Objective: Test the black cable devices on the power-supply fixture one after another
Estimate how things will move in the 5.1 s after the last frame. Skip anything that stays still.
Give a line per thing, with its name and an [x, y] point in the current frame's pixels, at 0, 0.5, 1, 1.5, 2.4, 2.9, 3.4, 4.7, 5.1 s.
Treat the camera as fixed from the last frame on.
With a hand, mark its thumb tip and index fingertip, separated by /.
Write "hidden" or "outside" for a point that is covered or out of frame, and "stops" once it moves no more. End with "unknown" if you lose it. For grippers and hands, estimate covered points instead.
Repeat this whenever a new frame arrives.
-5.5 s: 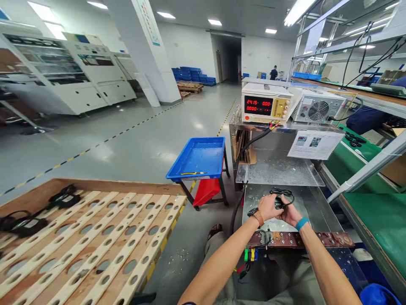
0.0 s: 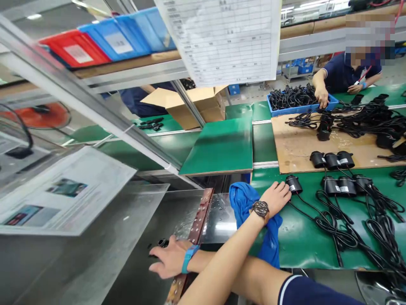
black pump with cable: [277, 211] [288, 213] outside outside [119, 300] [147, 284] [152, 277] stops
black pump head cover with nozzle: [162, 245] [159, 246] [115, 300] outside hidden hidden hidden hidden hidden
left hand: [288, 195]/[291, 191] [289, 221]/[288, 203] outside outside outside outside [133, 304]/[143, 304] outside/[147, 304] [136, 304]/[150, 299]
right hand: [143, 274]/[150, 252] [150, 265]/[151, 249] [102, 291]/[111, 297] outside [126, 292]/[133, 283] [140, 279]/[150, 278] [147, 285]/[155, 274] [146, 286]/[155, 277] [144, 287]/[154, 279]

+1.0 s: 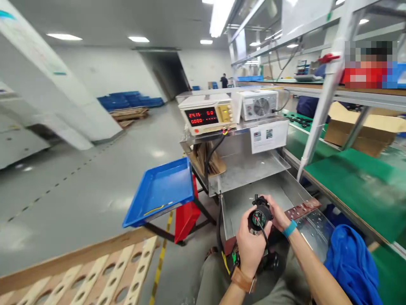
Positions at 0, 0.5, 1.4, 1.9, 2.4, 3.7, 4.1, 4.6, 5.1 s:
black pump with cable: [258, 220] [250, 210] [250, 200] [253, 206] stops
black pump head cover with nozzle: [261, 202] [248, 201] hidden hidden hidden hidden hidden hidden hidden
left hand: [267, 222]/[256, 209] [249, 212]/[245, 200] [246, 228]/[249, 221] [250, 208]/[249, 209] [252, 209]/[251, 214] stops
right hand: [265, 195]/[257, 198] [249, 207]/[250, 197] [249, 198]/[251, 197] [252, 199]/[253, 204] [250, 205]/[253, 204] stops

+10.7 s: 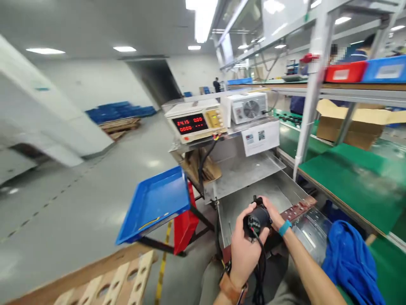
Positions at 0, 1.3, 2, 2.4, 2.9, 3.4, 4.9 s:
black pump with cable: [256, 222] [240, 197] [246, 209] [247, 208] [246, 207] [247, 209] [246, 201]
left hand: [266, 230]/[254, 211] [265, 252]/[268, 248] [243, 215]/[245, 220] [246, 216]/[247, 225] [245, 216]/[246, 225] [244, 216]/[245, 226] [250, 209]/[246, 197]

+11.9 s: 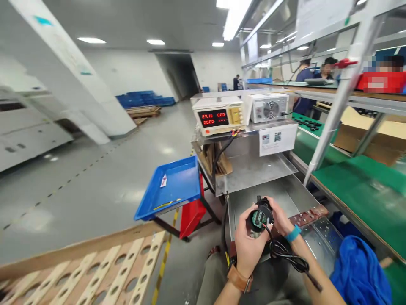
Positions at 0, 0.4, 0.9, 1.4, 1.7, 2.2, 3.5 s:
black pump with cable: [259, 219] [250, 217] [256, 212] [260, 201] [258, 203] [259, 208] [259, 207]
left hand: [269, 226]/[257, 209] [250, 222]/[243, 206] [253, 221]/[242, 205] [274, 259]/[278, 258] [252, 219]/[253, 215] [255, 211]/[252, 211] [256, 214]/[253, 214]

